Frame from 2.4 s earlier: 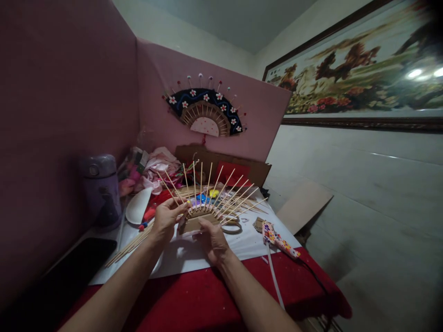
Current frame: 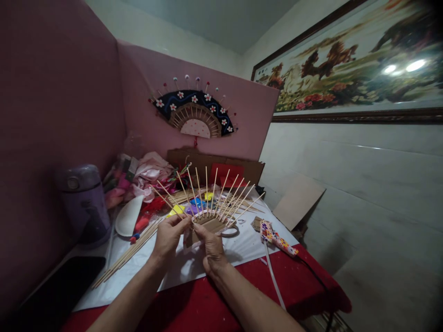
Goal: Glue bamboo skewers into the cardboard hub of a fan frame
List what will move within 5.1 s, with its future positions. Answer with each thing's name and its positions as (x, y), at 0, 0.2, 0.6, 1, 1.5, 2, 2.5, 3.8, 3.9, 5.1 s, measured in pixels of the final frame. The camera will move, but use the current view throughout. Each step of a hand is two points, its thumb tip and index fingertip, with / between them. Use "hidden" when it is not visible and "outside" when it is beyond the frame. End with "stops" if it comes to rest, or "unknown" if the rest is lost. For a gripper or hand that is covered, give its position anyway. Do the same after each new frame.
left hand: (193, 217)/(192, 224) (193, 217)/(193, 221) (194, 218)/(194, 221) (190, 212)/(191, 212) (190, 213)/(192, 212) (191, 214)/(192, 212) (191, 214)/(192, 216) (199, 223)/(197, 224) stops

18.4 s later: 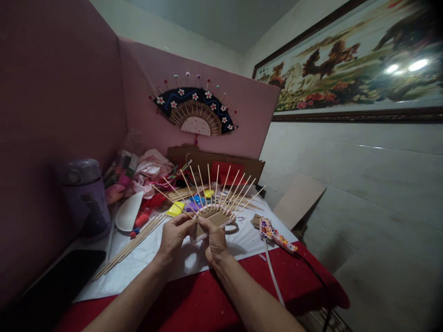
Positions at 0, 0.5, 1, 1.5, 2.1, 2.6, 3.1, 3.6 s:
left hand: (198, 221)/(197, 217) (201, 225)/(200, 216) (198, 226)/(198, 217) (200, 226)/(199, 216) (200, 223)/(197, 217) (209, 228)/(208, 225) (205, 225)/(204, 222) (205, 224)/(204, 222)
right hand: (200, 218)/(204, 211) (201, 216)/(204, 212) (204, 214)/(206, 209) (201, 215)/(205, 210) (207, 213)/(210, 209) stops

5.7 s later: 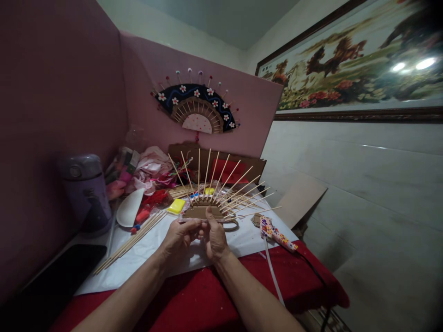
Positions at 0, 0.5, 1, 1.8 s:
left hand: (203, 221)/(204, 224) (201, 216)/(203, 224) (198, 216)/(198, 219) (195, 211)/(197, 217)

